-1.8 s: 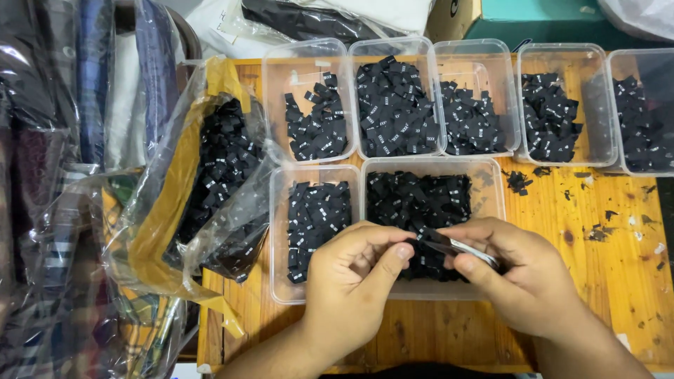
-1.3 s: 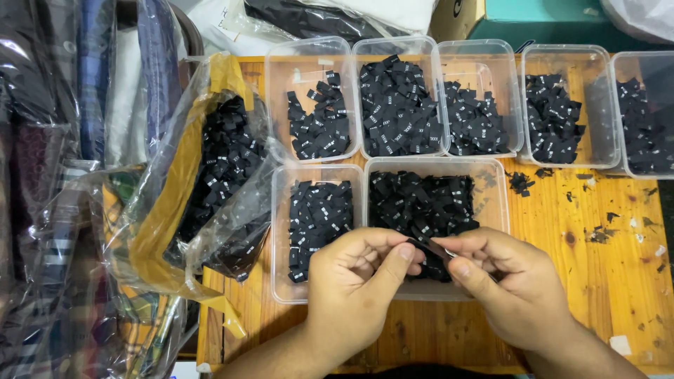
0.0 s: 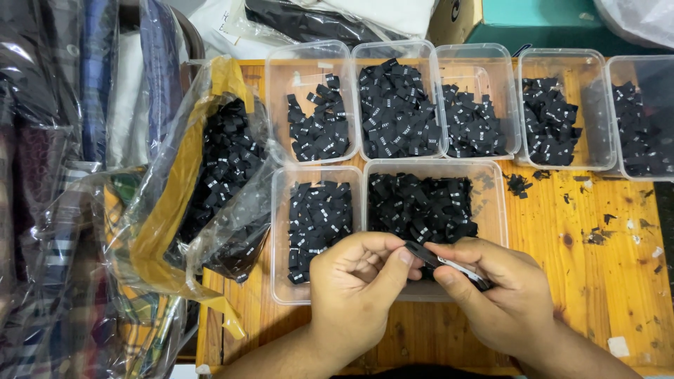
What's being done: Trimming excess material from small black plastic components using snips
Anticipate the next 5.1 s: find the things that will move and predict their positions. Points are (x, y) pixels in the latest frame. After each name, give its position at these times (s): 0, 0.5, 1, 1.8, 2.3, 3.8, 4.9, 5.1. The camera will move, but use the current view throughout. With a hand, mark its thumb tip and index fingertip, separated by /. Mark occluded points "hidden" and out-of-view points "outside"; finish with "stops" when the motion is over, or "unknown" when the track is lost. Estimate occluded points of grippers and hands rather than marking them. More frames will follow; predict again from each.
black thread snips: (448, 264) (450, 267) (454, 266) (453, 268) (452, 269) (483, 242) (467, 229) (466, 231)
small black tag: (409, 246) (410, 249) (413, 251) (414, 255) (414, 258) (426, 250) (446, 257) (445, 266)
left hand: (407, 253)/(407, 250) (409, 256)/(411, 256) (412, 258)/(413, 261) (413, 259)/(415, 259) (418, 265)/(415, 265) (421, 258)/(420, 221) (429, 259)/(449, 251) (432, 263)/(449, 259)
right hand: (439, 273)/(431, 249) (441, 275)/(434, 251) (445, 275)/(438, 251) (443, 281)/(436, 253) (445, 279)/(435, 253) (459, 254)/(454, 231) (454, 246)/(464, 258) (452, 247)/(458, 259)

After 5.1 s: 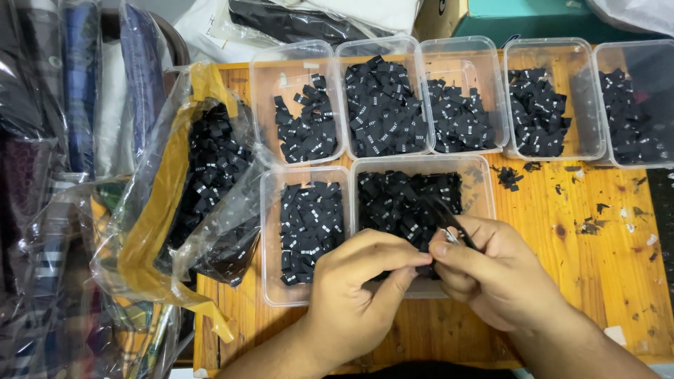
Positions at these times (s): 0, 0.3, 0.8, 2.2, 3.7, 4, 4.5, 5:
black thread snips: (451, 226) (475, 249) (456, 250) (436, 263) (439, 270) (438, 270) (447, 240) (475, 255)
small black tag: (428, 263) (426, 257) (417, 259) (399, 255) (402, 263) (401, 265) (403, 251) (417, 265)
left hand: (411, 261)/(429, 257) (408, 259)/(418, 250) (414, 268)/(405, 222) (396, 260)/(401, 257) (402, 267)/(403, 270) (404, 268)/(406, 273) (398, 259)/(406, 241) (401, 261)/(419, 266)
right hand: (437, 244)/(444, 255) (441, 261)/(441, 251) (428, 262)/(429, 260) (431, 280)/(425, 259) (432, 287)/(425, 262) (432, 287)/(425, 266) (455, 253)/(439, 241) (445, 269)/(439, 244)

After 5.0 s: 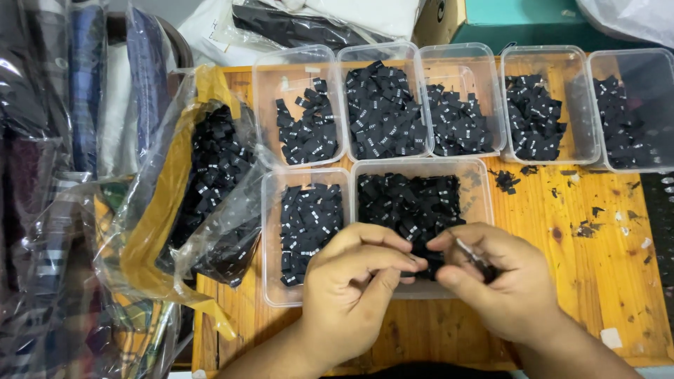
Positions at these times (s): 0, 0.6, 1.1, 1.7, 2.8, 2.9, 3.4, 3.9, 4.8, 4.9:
black thread snips: (472, 255) (459, 255) (450, 251) (445, 237) (446, 236) (446, 236) (447, 237) (456, 247) (446, 257) (448, 255)
small black tag: (415, 263) (418, 260) (414, 259) (412, 252) (415, 255) (416, 254) (415, 256) (413, 258) (420, 276) (418, 274)
left hand: (400, 260)/(417, 265) (409, 275)/(407, 243) (413, 267)/(404, 240) (401, 257)/(406, 250) (411, 263)/(405, 248) (411, 263)/(406, 249) (411, 263)/(409, 252) (407, 262)/(405, 264) (414, 278)/(413, 281) (409, 274)/(407, 277)
right hand: (443, 269)/(437, 245) (430, 260)/(431, 255) (421, 266)/(426, 261) (423, 254)/(424, 258) (424, 259)/(423, 254) (424, 258)/(423, 254) (425, 257)/(425, 257) (429, 255)/(424, 257) (427, 274)/(431, 278) (430, 270)/(430, 270)

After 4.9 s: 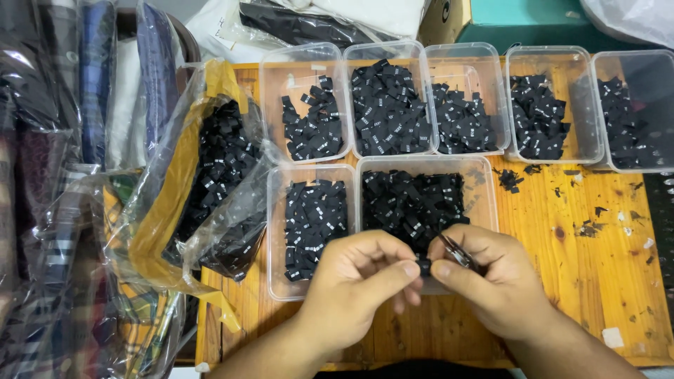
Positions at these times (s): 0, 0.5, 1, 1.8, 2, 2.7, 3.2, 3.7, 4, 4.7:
black thread snips: (454, 249) (478, 206) (422, 228) (450, 224) (449, 224) (461, 230) (435, 225) (421, 246) (428, 251) (424, 253)
small black tag: hidden hidden hidden (414, 254) (404, 243) (407, 246) (393, 230) (392, 234) (392, 236) (384, 239)
left hand: (415, 267)/(414, 269) (320, 223)/(315, 212) (342, 207)/(341, 192) (406, 251)/(402, 220) (399, 247)/(388, 212) (406, 256)/(401, 224) (387, 238)/(389, 232) (381, 240)/(384, 234) (384, 242)/(387, 237) (380, 246)/(382, 239)
right hand: (435, 264)/(436, 264) (463, 206)/(459, 200) (424, 240)/(424, 222) (417, 252)/(423, 254) (418, 243)/(422, 250) (414, 248)/(417, 247) (449, 236)/(428, 218) (430, 253)/(418, 237) (423, 263)/(421, 239) (416, 264)/(416, 242)

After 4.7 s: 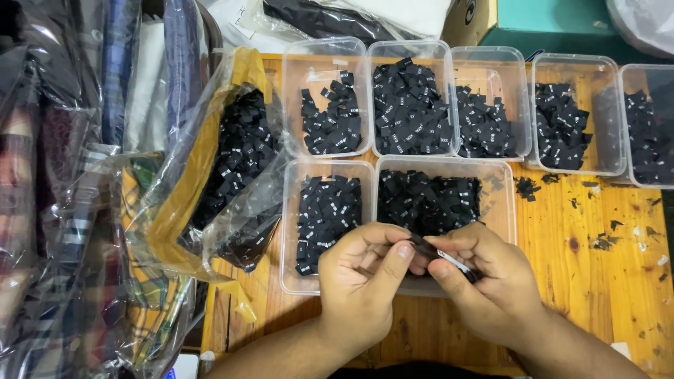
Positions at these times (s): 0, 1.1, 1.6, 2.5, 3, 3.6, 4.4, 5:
black thread snips: (444, 257) (443, 260) (445, 262) (446, 263) (449, 257) (474, 246) (479, 238) (452, 257)
small black tag: (411, 240) (411, 244) (413, 245) (416, 248) (418, 244) (437, 262) (415, 254) (421, 246)
left hand: (406, 247)/(408, 240) (407, 250)/(409, 246) (407, 252)/(409, 248) (409, 254)/(409, 251) (410, 249)/(416, 249) (444, 270)/(426, 216) (422, 258)/(413, 253) (417, 253)/(419, 255)
right hand: (436, 267)/(436, 245) (434, 271)/(432, 246) (433, 273)/(432, 245) (434, 273)/(433, 248) (446, 265)/(440, 244) (451, 258)/(452, 261) (460, 249)/(452, 230) (455, 265)/(433, 252)

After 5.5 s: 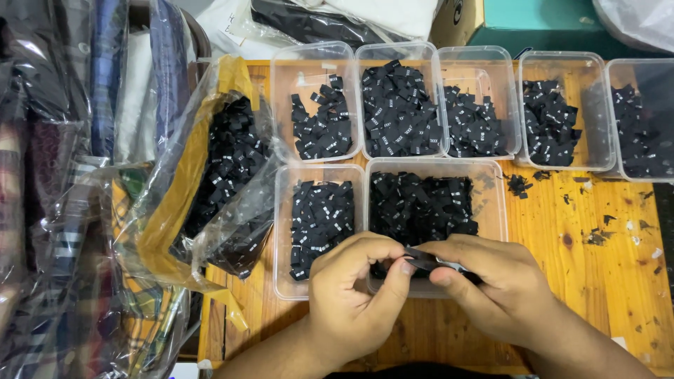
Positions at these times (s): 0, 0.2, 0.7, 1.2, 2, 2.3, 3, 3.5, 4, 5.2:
black thread snips: (442, 264) (443, 264) (444, 267) (482, 193) (418, 241) (463, 221) (454, 215) (489, 218) (479, 220) (465, 240)
small black tag: hidden hidden hidden hidden hidden hidden hidden (442, 243) (423, 254) (392, 241)
left hand: (405, 259)/(406, 259) (406, 260)/(407, 259) (406, 259)/(406, 260) (355, 221)/(357, 216) (362, 215)/(367, 202) (365, 216)/(367, 204) (367, 219)/(373, 211) (384, 232)/(390, 215) (418, 259)/(420, 241) (392, 247)/(389, 242)
right hand: (436, 278)/(417, 253) (437, 277)/(418, 253) (435, 273)/(419, 255) (481, 214)/(467, 199) (423, 264)/(429, 235) (463, 239)/(465, 222) (458, 231)/(462, 220) (450, 241)/(486, 234) (441, 255)/(474, 239) (443, 249)/(456, 253)

